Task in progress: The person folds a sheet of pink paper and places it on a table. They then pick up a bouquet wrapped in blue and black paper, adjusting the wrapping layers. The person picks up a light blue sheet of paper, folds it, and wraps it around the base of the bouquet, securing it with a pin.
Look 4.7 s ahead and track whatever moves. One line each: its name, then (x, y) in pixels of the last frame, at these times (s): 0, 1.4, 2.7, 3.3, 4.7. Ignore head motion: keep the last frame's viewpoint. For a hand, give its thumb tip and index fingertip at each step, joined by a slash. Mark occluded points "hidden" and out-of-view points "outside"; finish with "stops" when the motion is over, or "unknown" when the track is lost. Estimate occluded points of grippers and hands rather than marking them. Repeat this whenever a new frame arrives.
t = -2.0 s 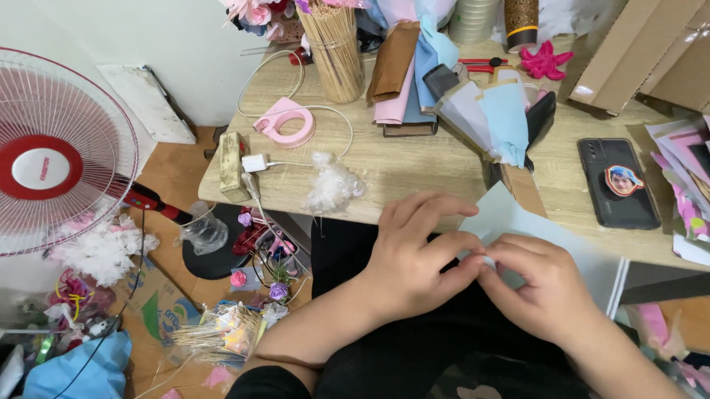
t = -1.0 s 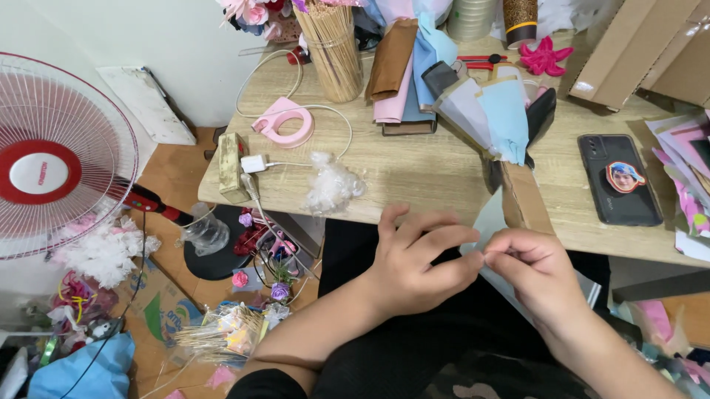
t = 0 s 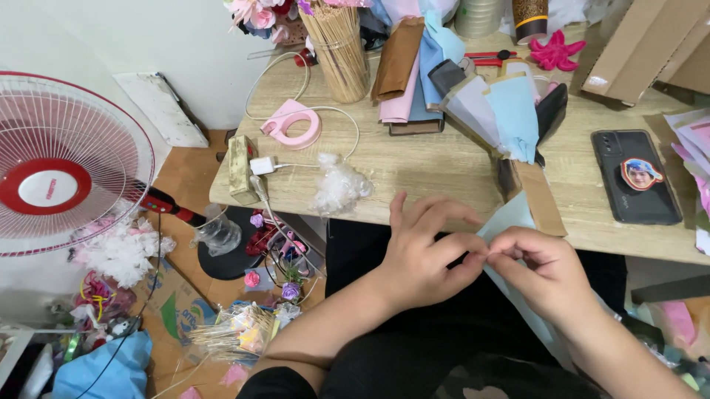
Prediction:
light blue translucent wrapping sheet: (516, 260) (506, 265) (487, 282) (511, 275) (439, 217)
left hand: (483, 245)/(477, 250) (471, 270)/(471, 260) (478, 258)/(473, 281) (475, 270)/(482, 275) (338, 191)/(343, 174)
right hand: (490, 257)/(490, 264) (497, 255)/(492, 254) (499, 256)/(494, 262) (527, 231)/(530, 236) (455, 149)/(452, 154)

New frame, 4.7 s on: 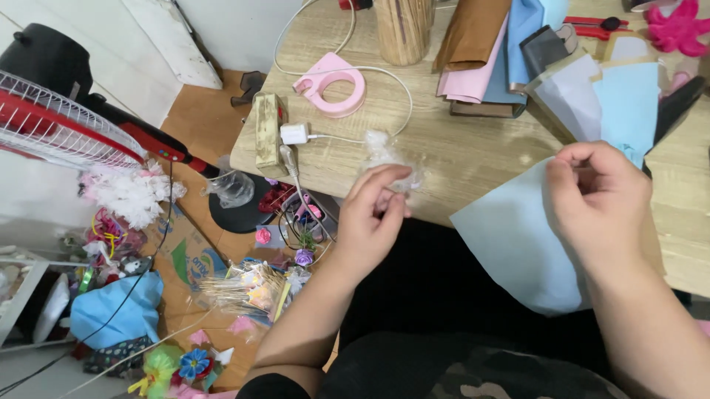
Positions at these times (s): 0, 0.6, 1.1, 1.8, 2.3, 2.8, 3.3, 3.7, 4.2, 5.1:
light blue translucent wrapping sheet: (519, 242) (502, 232) (533, 262) (627, 303) (647, 344) (562, 361) (551, 333) (593, 254) (610, 252) (565, 247)
left hand: (399, 195)/(409, 176) (391, 187)/(387, 150) (501, 250)/(500, 214) (576, 303)/(576, 298) (614, 312)/(616, 314) (614, 318)/(630, 321) (618, 338)/(598, 330) (613, 368)/(589, 303) (602, 314)/(620, 307) (582, 284)/(568, 282)
right hand: (559, 161)/(554, 167) (534, 165)/(533, 169) (578, 196)/(581, 198) (703, 250)/(703, 249) outside/(665, 281) (602, 273)/(550, 264) (589, 262)/(573, 269) (640, 262)/(639, 270) (612, 273)/(614, 258) (563, 260)/(559, 255)

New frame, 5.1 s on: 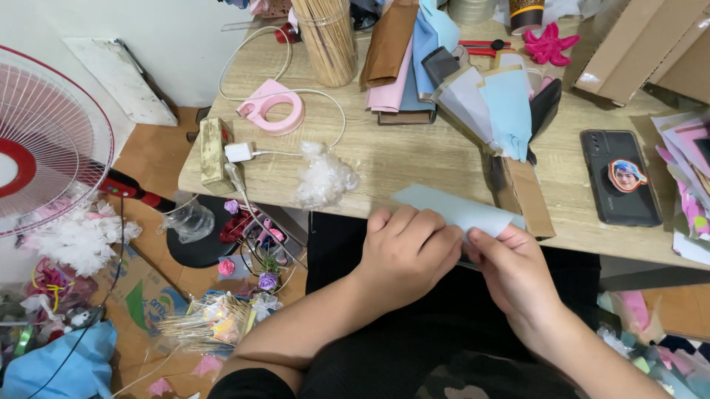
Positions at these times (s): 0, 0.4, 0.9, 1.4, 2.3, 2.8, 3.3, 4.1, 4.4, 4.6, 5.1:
light blue translucent wrapping sheet: (460, 216) (457, 221) (484, 230) (511, 243) (513, 247) (465, 229) (458, 229) (429, 205) (461, 173) (460, 186) (469, 185)
left hand: (460, 235)/(451, 236) (452, 238)/(448, 239) (447, 235)/(445, 237) (435, 220)/(444, 227) (418, 205)/(420, 218) (389, 210)/(386, 227) (368, 206)/(368, 212) (331, 187)/(338, 188) (328, 185)/(334, 184) (326, 184)/(332, 183) (314, 179)/(319, 178)
right hand: (471, 233)/(468, 229) (460, 242)/(458, 230) (456, 244)/(456, 238) (456, 247)/(458, 238) (460, 251)/(460, 248) (452, 254)/(456, 236) (439, 247)/(444, 239) (439, 239)/(442, 237) (456, 233)/(453, 223) (461, 226)/(460, 214) (471, 222)/(476, 206)

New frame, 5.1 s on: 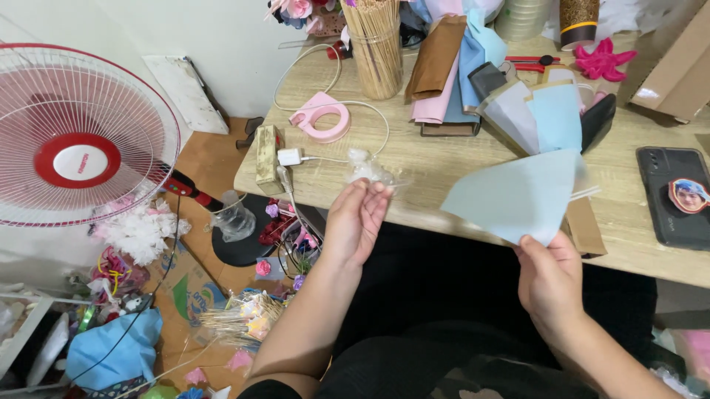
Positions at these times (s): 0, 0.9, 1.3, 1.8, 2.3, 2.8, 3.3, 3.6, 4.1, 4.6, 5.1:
light blue translucent wrapping sheet: (519, 197) (541, 184) (543, 184) (515, 201) (502, 255) (489, 247) (501, 229) (479, 230) (526, 242) (544, 195) (543, 194)
left hand: (362, 184)/(367, 184) (372, 200)/(370, 200) (369, 199)/(363, 196) (374, 218)/(360, 207) (404, 230)/(436, 244) (432, 216)/(456, 202) (442, 206)/(455, 170) (430, 253)/(436, 232) (458, 248)/(468, 281) (459, 251)/(472, 271) (474, 260)/(493, 272)
right hand: (520, 235)/(526, 219) (515, 234)/(521, 216) (514, 234)/(518, 222) (516, 240)/(513, 228) (543, 269)/(526, 232) (561, 300)/(553, 287) (584, 300)/(595, 310) (590, 268)/(566, 258) (590, 240)/(645, 198) (575, 224)/(619, 179) (592, 226)/(591, 233)

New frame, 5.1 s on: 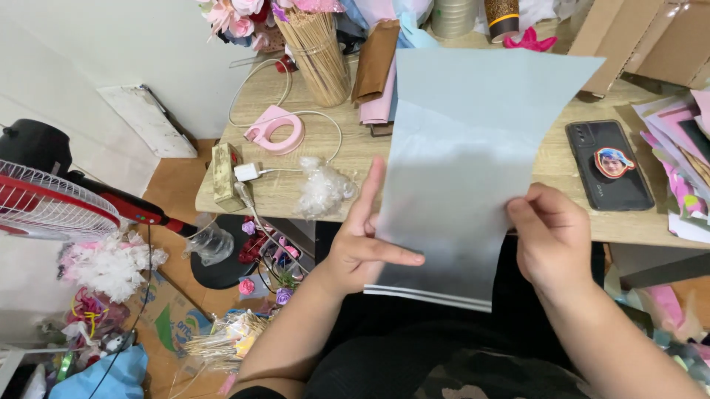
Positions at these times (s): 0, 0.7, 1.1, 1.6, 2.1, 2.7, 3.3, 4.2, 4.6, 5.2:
light blue translucent wrapping sheet: (460, 177) (490, 239) (471, 199) (430, 196) (406, 172) (411, 173) (434, 196) outside outside outside
left hand: (399, 246)/(418, 256) (394, 265)/(410, 210) (401, 198)/(438, 197) (369, 181)/(379, 159) (320, 169)/(345, 144) (328, 172)/(354, 149) (363, 178)/(385, 159) outside (676, 87)/outside outside
right hand: (514, 201)/(513, 208) (572, 197)/(553, 189) (522, 228)/(514, 173) (493, 272)/(501, 251) (511, 247)/(503, 246) (511, 250)/(503, 247) (518, 270)/(511, 233) outside outside outside

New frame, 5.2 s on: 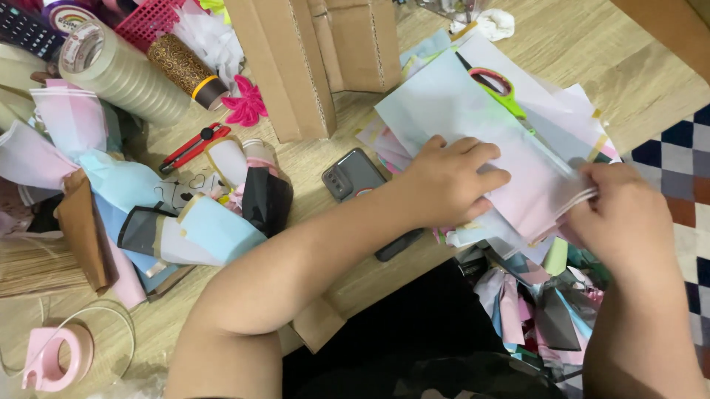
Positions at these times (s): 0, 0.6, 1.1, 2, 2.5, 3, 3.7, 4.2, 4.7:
light blue translucent wrapping sheet: (488, 144) (494, 155) (478, 157) (478, 157) (478, 157) (478, 157) hidden hidden hidden
bouquet wrapped in blue and black paper: (220, 231) (220, 231) (220, 231) (220, 231) (220, 231) (209, 204) (136, 181) (124, 198) (104, 225)
green-handled scissors: (510, 105) (578, 73) (508, 119) (506, 137) (442, 166) hidden hidden hidden hidden
left hand: (487, 198)/(499, 179) (493, 215)/(463, 117) (497, 215)/(459, 119) (449, 226)/(433, 163) (220, 319)/(209, 319) (187, 349)/(170, 294) (124, 298)/(65, 284) (78, 327)/(73, 297) (113, 300)/(134, 276)
right hand: (576, 203)/(579, 195) (629, 164)/(629, 175) (557, 195)/(554, 158) (516, 211)/(534, 178) (331, 308)/(329, 273) (240, 329)/(239, 266) (215, 277)/(203, 261) (190, 266)/(181, 244) (175, 259)/(175, 261)

